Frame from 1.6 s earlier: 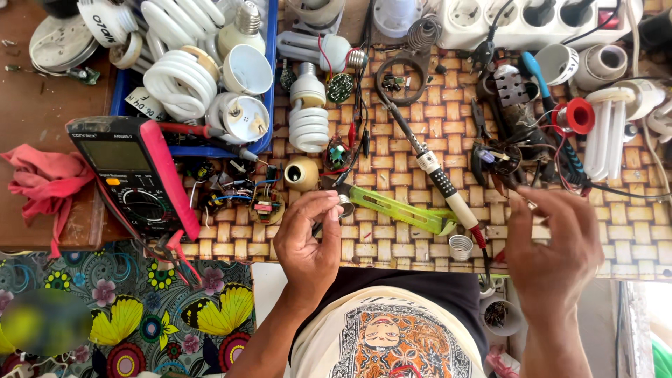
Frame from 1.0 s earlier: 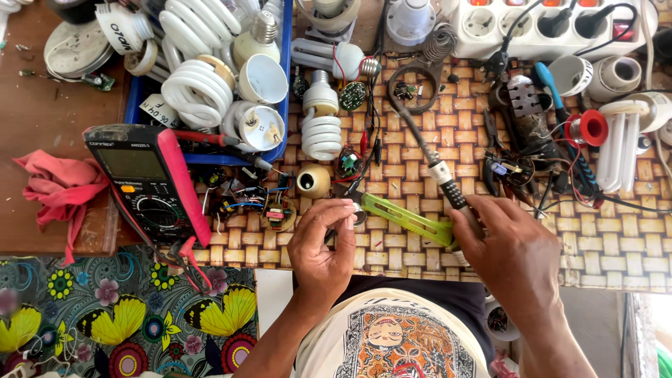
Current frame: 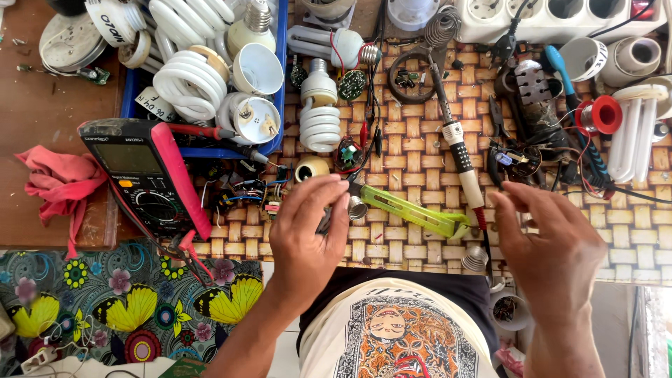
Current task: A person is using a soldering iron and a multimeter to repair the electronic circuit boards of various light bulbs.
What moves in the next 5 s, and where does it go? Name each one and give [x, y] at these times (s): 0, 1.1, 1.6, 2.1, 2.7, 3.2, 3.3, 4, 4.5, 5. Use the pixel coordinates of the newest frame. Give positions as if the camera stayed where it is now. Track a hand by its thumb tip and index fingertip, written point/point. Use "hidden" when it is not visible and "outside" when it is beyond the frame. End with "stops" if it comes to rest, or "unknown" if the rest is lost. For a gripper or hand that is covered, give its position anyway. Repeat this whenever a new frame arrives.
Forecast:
round circuit board with blue capacitor: [516, 161] [516, 161] [535, 163] [567, 164] [555, 155] [560, 161] stops
short black lead with red alligator clips: [524, 261] [524, 261] [530, 263] [538, 262] stops
left hand: [345, 198]/[345, 187] [401, 211]/[403, 200] [429, 217]/[430, 205] [565, 210]/[554, 188] [566, 187]/[562, 180] [566, 186]/[563, 181] [567, 187]/[565, 181] [563, 187]/[562, 183] [565, 188]/[564, 184] [565, 192]/[562, 188]
right hand: [492, 194]/[506, 186] [544, 179]/[549, 177] [548, 191]/[552, 185] [584, 196]/[586, 186] [599, 199]/[603, 182] [635, 197]/[617, 191] [634, 196]/[615, 191] [619, 196]/[603, 192] [609, 196]/[598, 191] [600, 198]/[592, 193]

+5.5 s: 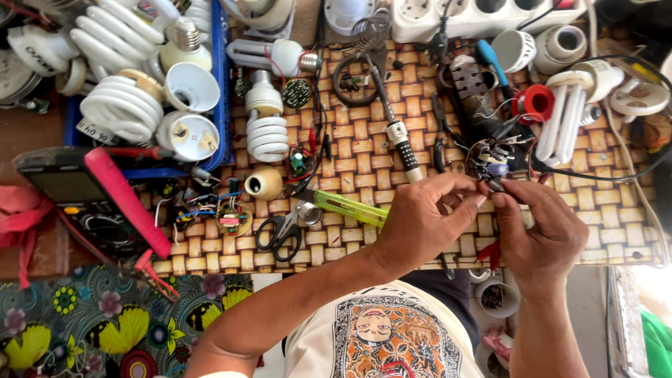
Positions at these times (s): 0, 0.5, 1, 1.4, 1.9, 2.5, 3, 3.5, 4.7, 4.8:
round circuit board with blue capacitor: [491, 160] [478, 160] [467, 159] [468, 162] [468, 161] [468, 157] [470, 158] [467, 140] [473, 140] [473, 140]
short black lead with red alligator clips: [490, 252] [487, 255] [480, 254] [480, 253] [479, 253] [477, 253] [478, 255] [482, 257] [475, 254] [475, 255]
left hand: [478, 199]/[476, 191] [310, 157]/[312, 144] [301, 133]/[307, 131] [295, 131]/[314, 131] [294, 131]/[318, 133] [308, 167]/[315, 164] [328, 165]/[325, 166] [320, 168]/[315, 179] [419, 168]/[414, 171] [417, 167]/[414, 169]
right hand: [501, 192]/[506, 186] [492, 189]/[494, 184] [483, 186]/[487, 180] [485, 187]/[490, 181] [484, 187]/[488, 182] [486, 184]/[488, 180] [487, 185]/[489, 180] [483, 171]/[483, 165] stops

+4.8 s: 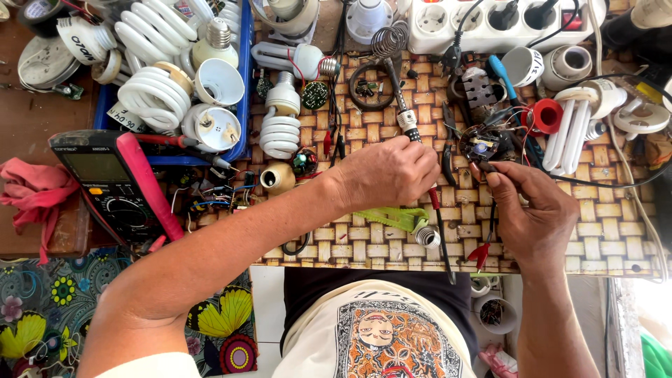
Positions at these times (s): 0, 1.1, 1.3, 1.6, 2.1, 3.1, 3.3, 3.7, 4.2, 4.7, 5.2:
round circuit board with blue capacitor: [482, 144] [447, 143] [449, 146] [449, 148] [450, 156] [457, 153] [460, 151] [460, 155] [460, 156] [466, 160] [461, 166]
black alligator clip test lead: hidden hidden hidden hidden [360, 178] [387, 180] [386, 181] [393, 179] [399, 159] stops
short black lead with red alligator clips: [480, 254] [459, 239] [459, 239] stops
left hand: [428, 167]/[424, 170] [329, 161]/[328, 174] [339, 167]/[333, 173] [340, 171]/[331, 179] [342, 159]/[357, 162] [372, 162]/[388, 155] [372, 163]/[388, 158] [373, 162]/[384, 160] [384, 157]/[392, 133] [398, 165]/[393, 142] [396, 163]/[393, 151]
right hand: [491, 173]/[491, 166] [466, 167]/[466, 163] [467, 169]/[469, 165] [467, 171]/[469, 166] [471, 176]/[471, 170] [473, 173]/[476, 171] [476, 172]/[478, 169] [476, 174]/[480, 171] [474, 175]/[478, 173] [479, 180]/[483, 174] [477, 181]/[482, 178]

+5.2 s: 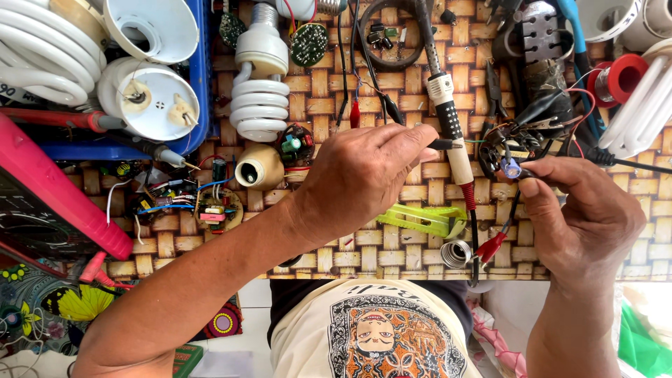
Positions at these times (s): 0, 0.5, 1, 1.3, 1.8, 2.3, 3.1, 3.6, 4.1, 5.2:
round circuit board with blue capacitor: [507, 153] [504, 158] [502, 157] [501, 158] [503, 156] [499, 156] [505, 150] [497, 148] [496, 150] [486, 149]
black alligator clip test lead: [442, 145] [440, 144] [440, 146] [440, 146] [439, 147] [439, 147] [442, 159] [445, 160] [432, 145] [448, 163]
short black lead with red alligator clips: [490, 247] [489, 246] [488, 245] [488, 244] [488, 246] [487, 244] [488, 245] [485, 241] [486, 241] [479, 235]
left hand: [432, 155]/[430, 137] [431, 157]/[433, 140] [430, 156]/[436, 141] [429, 157]/[434, 142] [430, 157]/[431, 146] [431, 158]/[430, 150] [432, 166]/[431, 153] [437, 167]/[432, 157] [428, 154]/[425, 147] [435, 168]/[436, 152]
right hand: [530, 176]/[534, 170] [527, 176]/[532, 172] [522, 177]/[531, 172] [523, 176]/[531, 173] [524, 177]/[532, 173] [520, 177]/[529, 171] [527, 173]/[531, 167] [518, 170]/[523, 165] [518, 172]/[526, 168] [507, 168]/[515, 164]

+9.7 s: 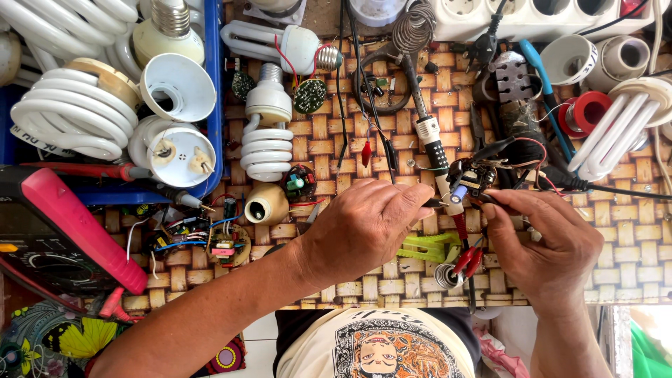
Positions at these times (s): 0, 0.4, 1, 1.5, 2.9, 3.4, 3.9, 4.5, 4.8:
black alligator clip test lead: [433, 203] [429, 197] [431, 197] [431, 197] [415, 199] [414, 197] [413, 198] [416, 196] [417, 195]
black power plug: [484, 48] [484, 48] [484, 48] [484, 48] [484, 48] [484, 48] [484, 48] [472, 40] outside
left hand: [429, 211]/[426, 198] [424, 207]/[423, 191] [422, 205]/[425, 190] [425, 206]/[426, 190] [406, 203]/[400, 189] [405, 202]/[402, 188] stops
right hand: [492, 200]/[495, 196] [494, 202]/[496, 198] [491, 201]/[493, 197] [491, 199]/[492, 196] [483, 208]/[494, 198] [516, 224]/[526, 217] [500, 26]/[514, 33] [475, 18]/[493, 31] outside

